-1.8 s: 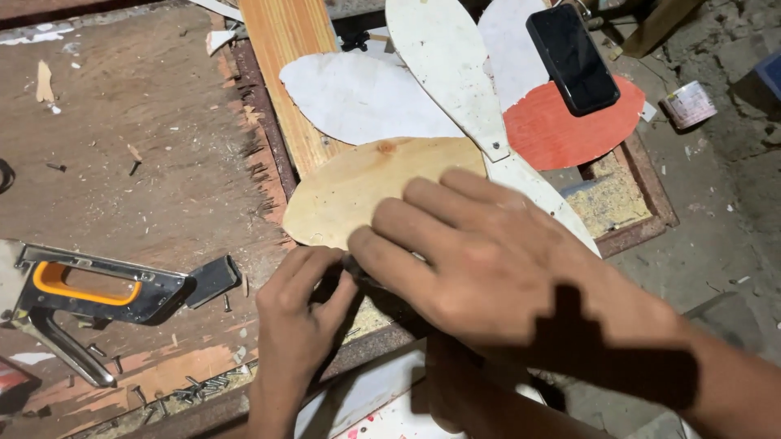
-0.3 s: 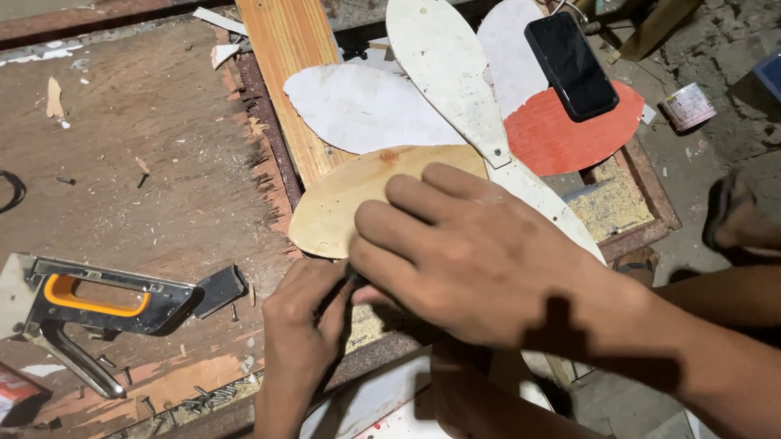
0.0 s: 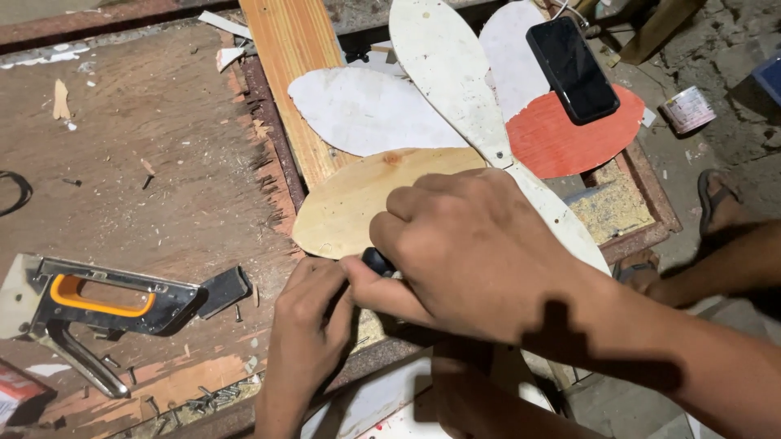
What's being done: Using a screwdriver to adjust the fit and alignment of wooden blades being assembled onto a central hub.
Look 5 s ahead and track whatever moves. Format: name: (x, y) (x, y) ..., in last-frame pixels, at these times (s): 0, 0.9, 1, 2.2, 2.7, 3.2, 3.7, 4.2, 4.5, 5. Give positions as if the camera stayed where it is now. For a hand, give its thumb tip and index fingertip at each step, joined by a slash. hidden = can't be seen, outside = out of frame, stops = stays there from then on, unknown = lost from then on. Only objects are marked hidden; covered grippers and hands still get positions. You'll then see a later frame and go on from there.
black-handled screwdriver: (377, 261) (381, 260) (381, 254) hidden (366, 265) (368, 253) (352, 269) (357, 268) (359, 249) (361, 253)
left hand: (349, 283)/(347, 293) (366, 291)/(367, 273) (382, 291)/(358, 256) (345, 291)/(352, 262) (369, 281)/(373, 243) (345, 239)/(366, 258) (414, 319)/(385, 298) (354, 261)/(353, 237) (386, 251)/(377, 255) (409, 299)/(394, 277)
right hand: (347, 267)/(416, 254) (346, 267)/(403, 260) (344, 255)/(415, 262) (363, 266)/(372, 247) (334, 268)/(379, 259) (326, 263)/(399, 247) (377, 251)/(357, 238) (326, 247)/(392, 264) (341, 264)/(381, 225) (356, 273)/(388, 243)

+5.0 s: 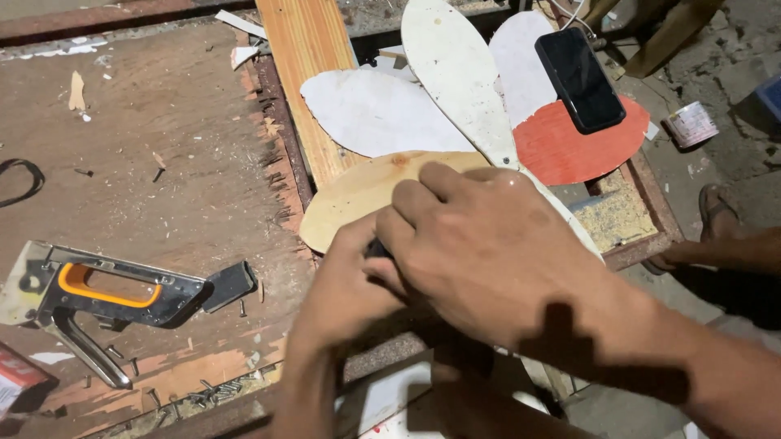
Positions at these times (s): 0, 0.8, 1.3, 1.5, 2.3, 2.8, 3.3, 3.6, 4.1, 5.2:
black-handled screwdriver: (376, 250) (381, 245) (395, 233) (387, 238) (387, 258) (394, 242) (400, 227) (395, 227) hidden (379, 242)
left hand: (420, 297)/(407, 275) (421, 305)/(400, 265) (400, 268)/(386, 238) (374, 261)/(386, 259) (369, 222)/(396, 258) (354, 260)/(362, 240) (374, 226)/(396, 252) (383, 255)/(385, 231) (336, 242)/(367, 278) (351, 279)/(385, 250)
right hand: (372, 268)/(403, 241) (425, 262)/(396, 228) (356, 228)/(436, 248) (368, 257)/(407, 227) (354, 275)/(382, 234) (398, 269)/(347, 232) (367, 231)/(425, 225) (371, 233)/(446, 233) (356, 266)/(379, 247) (363, 255)/(402, 244)

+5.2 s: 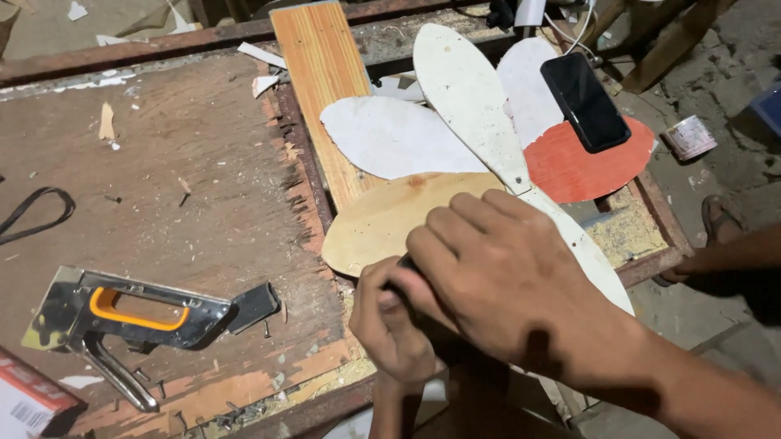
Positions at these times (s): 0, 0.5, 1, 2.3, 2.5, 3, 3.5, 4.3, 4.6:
black-handled screwdriver: (404, 265) (397, 273) (395, 279) (399, 288) (397, 288) (391, 284) (395, 286) (405, 284) (394, 295)
left hand: (380, 301)/(407, 271) (384, 290)/(393, 263) (380, 293)/(404, 270) (291, 319)/(304, 306) (292, 317)/(306, 306) (298, 318)/(308, 305) (295, 318)/(307, 306) (365, 314)/(344, 288) (426, 290)/(398, 242)
right hand: (392, 278)/(428, 267) (449, 294)/(400, 257) (425, 284)/(419, 270) (408, 280)/(420, 264) (391, 292)/(432, 275) (368, 293)/(437, 273) (394, 308)/(415, 274) (387, 289)/(435, 288) (387, 356)/(390, 238)

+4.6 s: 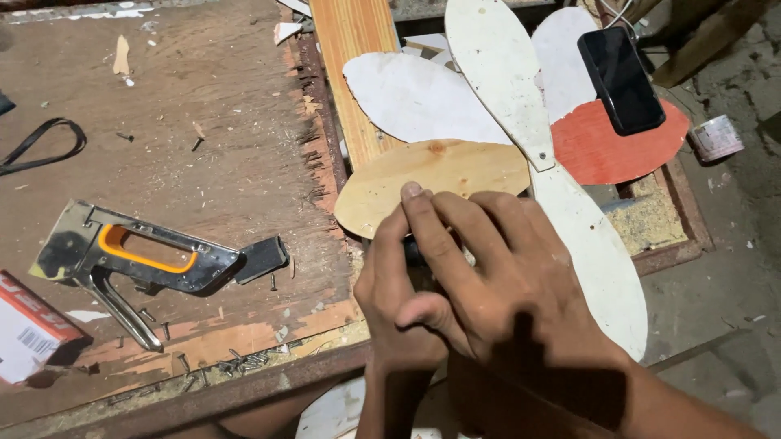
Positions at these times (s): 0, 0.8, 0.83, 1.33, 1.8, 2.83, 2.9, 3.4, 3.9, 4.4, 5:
black-handled screwdriver: (412, 250) (424, 249) (424, 249) (425, 253) (419, 248) (423, 246) (426, 248) (437, 234) (439, 228) (439, 231) (428, 237)
left hand: (445, 249)/(419, 198) (452, 216)/(437, 244) (454, 219)/(439, 243) (473, 244)/(424, 252) (458, 270)/(418, 248) (462, 231)/(441, 233) (460, 237)/(438, 225) (447, 220)/(445, 231) (467, 222)/(447, 249) (466, 253)/(462, 253) (474, 286)/(436, 258)
right hand: (402, 307)/(413, 191) (400, 328)/(421, 190) (398, 329)/(421, 190) (411, 335)/(415, 195) (408, 335)/(407, 196) (439, 261)/(404, 196) (441, 262)/(406, 194) (444, 246)/(425, 180) (438, 235)/(426, 191) (440, 229)/(427, 220) (436, 237)/(421, 229)

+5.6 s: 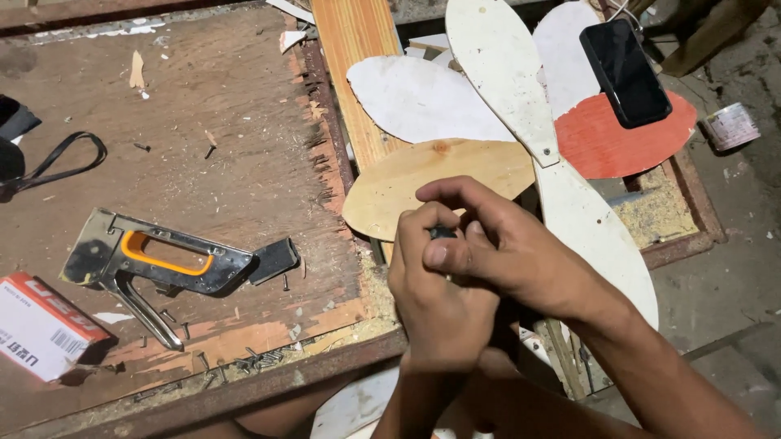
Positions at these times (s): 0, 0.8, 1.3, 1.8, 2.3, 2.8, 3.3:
black-handled screwdriver: (442, 234) (447, 223) (439, 234) (420, 239) (426, 239) (455, 232) (422, 259)
left hand: (467, 244)/(454, 218) (470, 233)/(458, 240) (453, 251)/(447, 251) (451, 301)/(416, 272) (457, 227)/(420, 203) (447, 240)/(433, 246) (458, 317)/(435, 294)
right hand: (434, 248)/(417, 202) (433, 234)/(435, 234) (444, 233)/(449, 179) (442, 252)/(434, 214) (441, 239)/(418, 212) (431, 238)/(464, 230) (449, 285)/(410, 232)

